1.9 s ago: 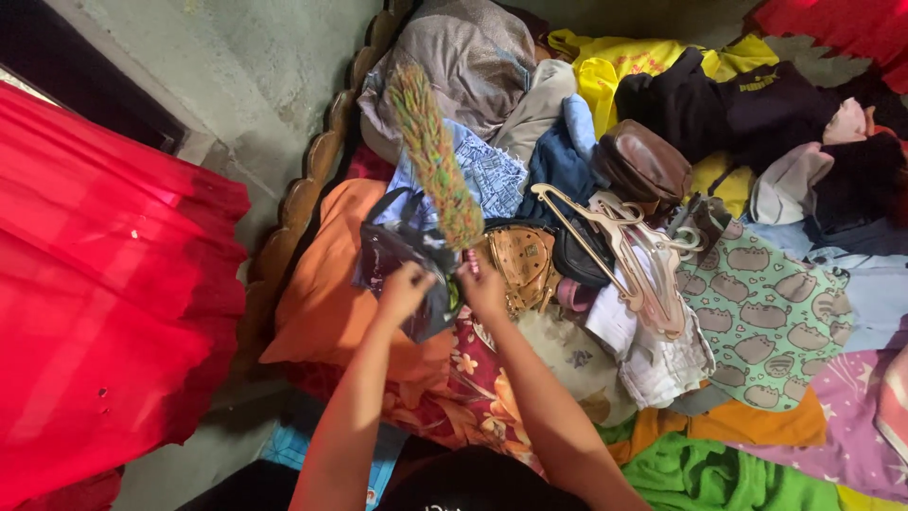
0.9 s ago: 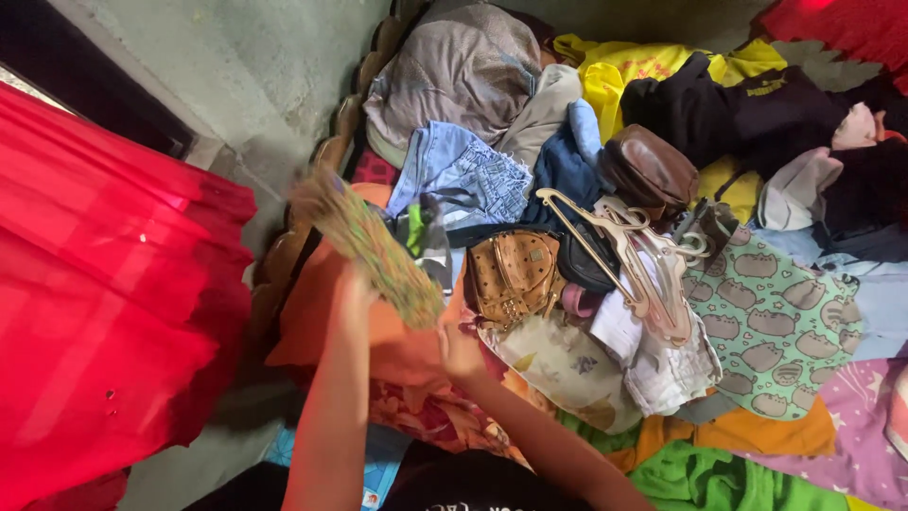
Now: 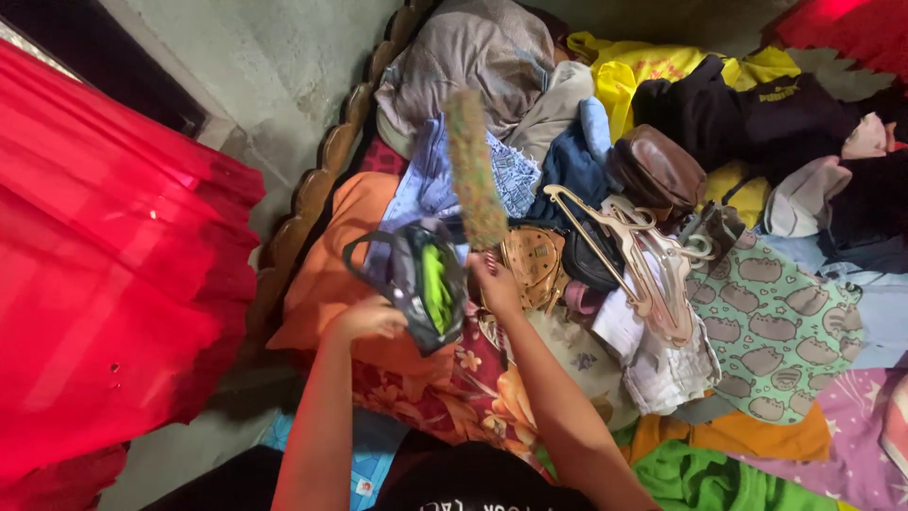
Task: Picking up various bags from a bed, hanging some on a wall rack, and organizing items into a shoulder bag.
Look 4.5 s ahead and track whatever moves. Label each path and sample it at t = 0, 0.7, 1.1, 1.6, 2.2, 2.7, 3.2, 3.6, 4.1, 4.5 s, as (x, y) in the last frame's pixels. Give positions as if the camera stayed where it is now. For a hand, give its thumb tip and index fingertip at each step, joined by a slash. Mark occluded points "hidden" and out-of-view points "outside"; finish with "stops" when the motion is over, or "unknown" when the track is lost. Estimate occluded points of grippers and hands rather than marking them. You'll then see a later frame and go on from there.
multicolored feather duster: (475, 177) (492, 173) (474, 176) (443, 211) (401, 263) (493, 216) (406, 200) (410, 211) (392, 230) (430, 219)
dark camouflage bag with black handles: (418, 284) (420, 277) (423, 268) (408, 276) (412, 278) (416, 280) (403, 257) (397, 258) (389, 258) (376, 262)
left hand: (405, 319)/(406, 322) (448, 272)/(440, 275) (421, 258)/(443, 259) (384, 241)/(433, 253) (388, 248)/(397, 247) (426, 302)/(409, 305) (384, 234)/(402, 237) (363, 227)/(396, 223) (360, 234)/(380, 226) (403, 253)/(390, 245)
right hand: (475, 261)/(473, 267) (460, 270)/(457, 268) (492, 266)/(482, 267) (480, 285)/(484, 293) (479, 310)/(480, 310) (505, 289)/(503, 296) (449, 283)/(446, 282) (458, 293)/(457, 302) (448, 303)/(449, 307) (449, 294)/(448, 303)

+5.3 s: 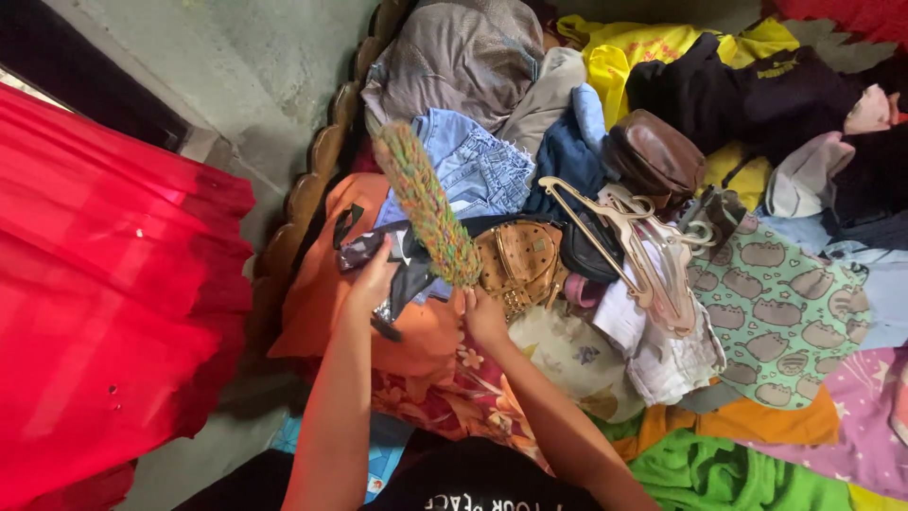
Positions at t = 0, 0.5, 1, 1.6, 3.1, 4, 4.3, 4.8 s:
multicolored feather duster: (430, 210) (478, 216) (420, 228) (450, 230) (458, 235) (472, 220) (508, 208) (442, 244)
dark camouflage bag with black handles: (390, 267) (396, 255) (391, 248) (398, 256) (417, 272) (419, 284) (388, 209) (367, 258)
left hand: (390, 239)/(421, 264) (368, 232)/(377, 228) (385, 257)/(405, 257) (382, 271)/(387, 267) (396, 282)/(407, 283) (416, 253)/(414, 252) (408, 252)/(407, 226) (418, 244)/(424, 243)
right hand: (468, 288)/(469, 298) (492, 284)/(487, 297) (448, 296)/(448, 308) (463, 309)/(466, 313) (488, 295)/(484, 295) (494, 283)/(496, 288) (507, 272)/(497, 288) (461, 310)/(456, 325)

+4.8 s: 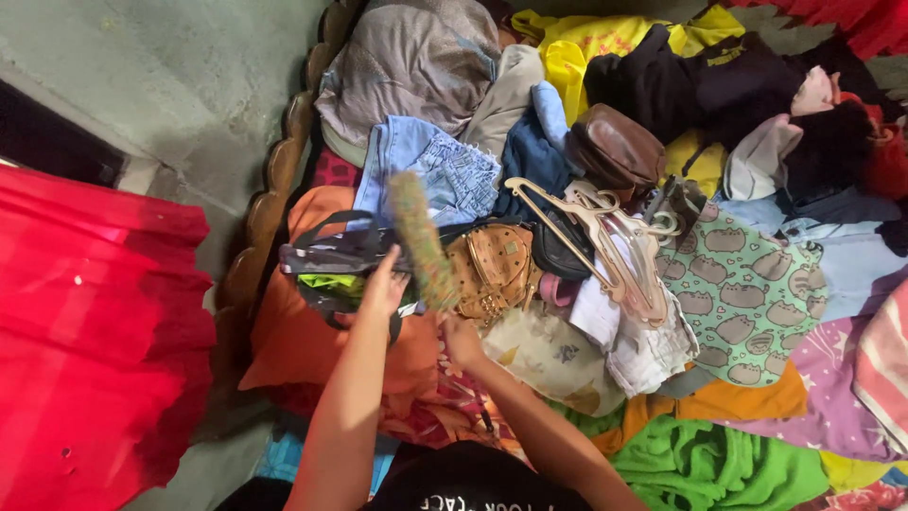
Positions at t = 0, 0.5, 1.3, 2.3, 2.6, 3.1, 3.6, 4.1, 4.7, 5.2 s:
multicolored feather duster: (423, 248) (408, 230) (444, 219) (455, 216) (394, 240) (479, 216) (471, 230) (415, 211) (477, 216) (453, 221)
dark camouflage bag with black handles: (348, 270) (348, 274) (366, 277) (373, 264) (374, 266) (383, 258) (379, 259) (386, 266) (399, 278) (402, 270)
left hand: (398, 251)/(405, 249) (378, 261)/(377, 259) (380, 250)/(401, 250) (384, 249)/(385, 250) (392, 261)/(396, 247) (396, 250)/(395, 255) (392, 252)/(386, 237) (413, 272)/(419, 256) (386, 268)/(393, 246) (418, 293)/(415, 278)
right hand: (447, 314)/(443, 330) (444, 302)/(445, 317) (459, 301)/(454, 304) (462, 277)/(460, 280) (450, 307)/(449, 312) (477, 285)/(470, 289) (473, 294)/(471, 304) (448, 284)/(453, 293) (486, 285)/(488, 282) (466, 288)/(468, 301)

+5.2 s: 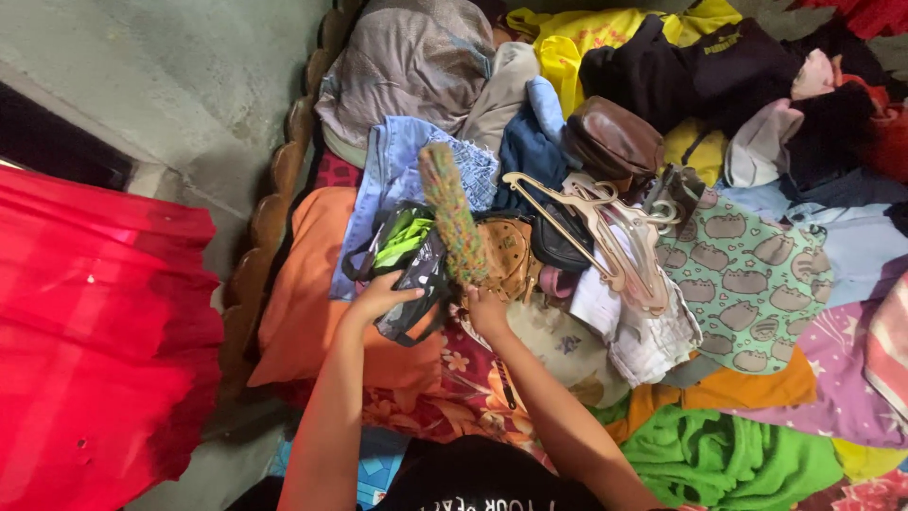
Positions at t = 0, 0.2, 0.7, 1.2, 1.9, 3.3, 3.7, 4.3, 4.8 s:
multicolored feather duster: (454, 220) (413, 219) (441, 250) (431, 240) (389, 256) (401, 248) (427, 191) (416, 193) (385, 242)
dark camouflage bag with black handles: (404, 270) (390, 276) (378, 244) (377, 240) (386, 277) (395, 266) (403, 269) (393, 255) (371, 250)
left hand: (420, 292)/(418, 277) (409, 276)/(407, 261) (385, 274)/(376, 268) (400, 262)/(393, 272) (376, 261)/(389, 261) (397, 272)/(388, 251) (416, 274)/(417, 252) (408, 277)/(397, 271) (388, 260)/(401, 261)
right hand: (469, 285)/(472, 299) (459, 298)/(461, 304) (453, 310)/(457, 311) (446, 309)/(445, 322) (427, 326)/(430, 331) (457, 309)/(456, 317) (428, 283)/(449, 277) (429, 280)/(446, 272) (423, 320)/(426, 319)

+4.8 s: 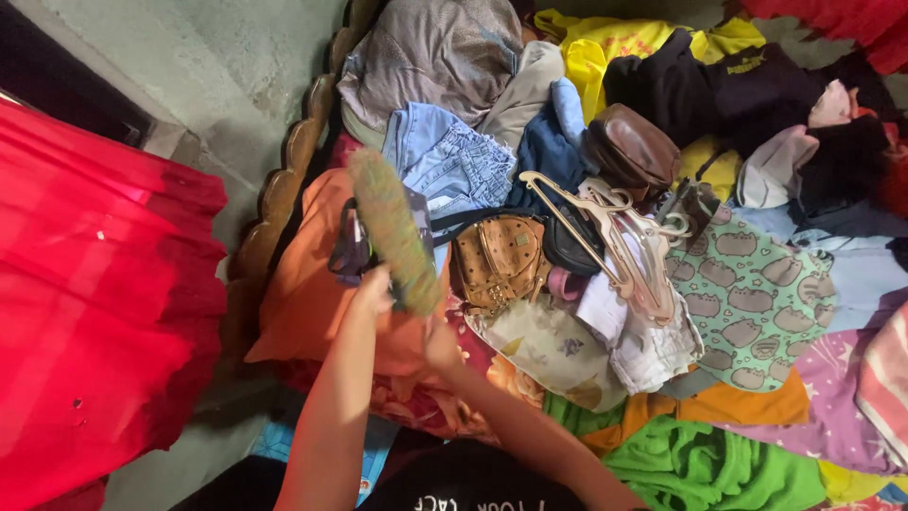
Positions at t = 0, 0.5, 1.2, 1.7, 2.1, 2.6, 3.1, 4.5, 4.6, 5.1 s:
multicolored feather duster: (396, 236) (422, 228) (426, 229) (389, 226) (411, 222) (470, 230) (459, 206) (386, 253) (411, 238) (394, 220)
dark camouflage bag with black handles: (380, 241) (383, 251) (377, 255) (384, 251) (377, 250) (396, 250) (400, 252) (400, 268) (394, 271) (393, 273)
left hand: (397, 254)/(409, 256) (388, 254)/(403, 256) (392, 295)/(392, 286) (407, 278)/(413, 273) (413, 281)/(414, 275) (410, 284)/(410, 271) (408, 271)/(405, 256) (391, 249)/(403, 244) (389, 255)/(403, 249) (394, 248)/(398, 243)
right hand: (426, 317)/(428, 316) (437, 303)/(442, 304) (440, 295)/(447, 294) (432, 301)/(438, 302) (444, 302)/(448, 304) (473, 291)/(473, 303) (469, 273)/(472, 282) (437, 323)/(439, 324) (439, 313)/(441, 317) (430, 297)/(429, 301)

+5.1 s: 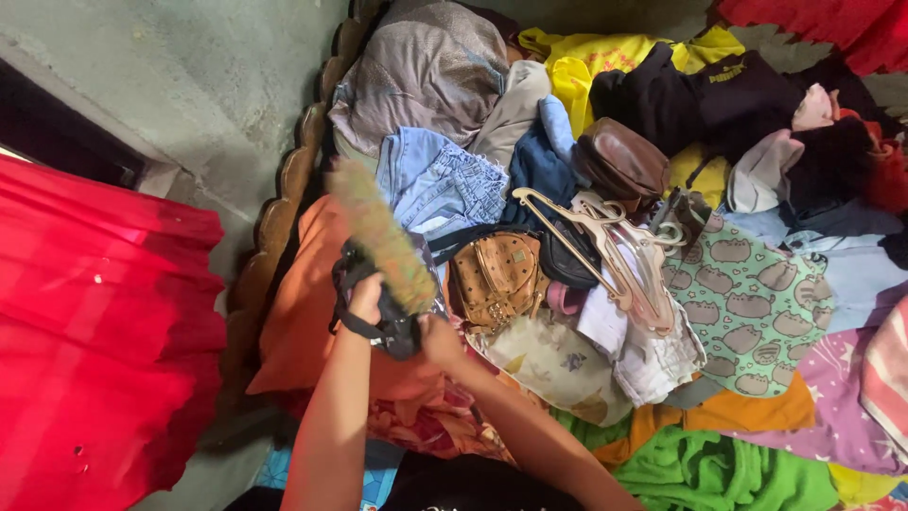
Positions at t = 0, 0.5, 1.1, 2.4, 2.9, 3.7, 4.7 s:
multicolored feather duster: (384, 241) (398, 232) (419, 243) (439, 272) (412, 227) (384, 236) (421, 233)
dark camouflage bag with black handles: (386, 294) (386, 300) (384, 300) (390, 299) (389, 305) (380, 312) (388, 313)
left hand: (386, 269)/(389, 263) (388, 283)/(394, 274) (366, 292)/(368, 291) (398, 268)/(398, 269) (400, 284)/(401, 282) (392, 295)/(395, 300) (400, 300)/(395, 293)
right hand: (424, 315)/(423, 320) (429, 306)/(432, 308) (436, 308)/(436, 309) (453, 339)/(453, 347) (436, 299)/(437, 307) (428, 304)/(429, 314) (442, 291)/(445, 302)

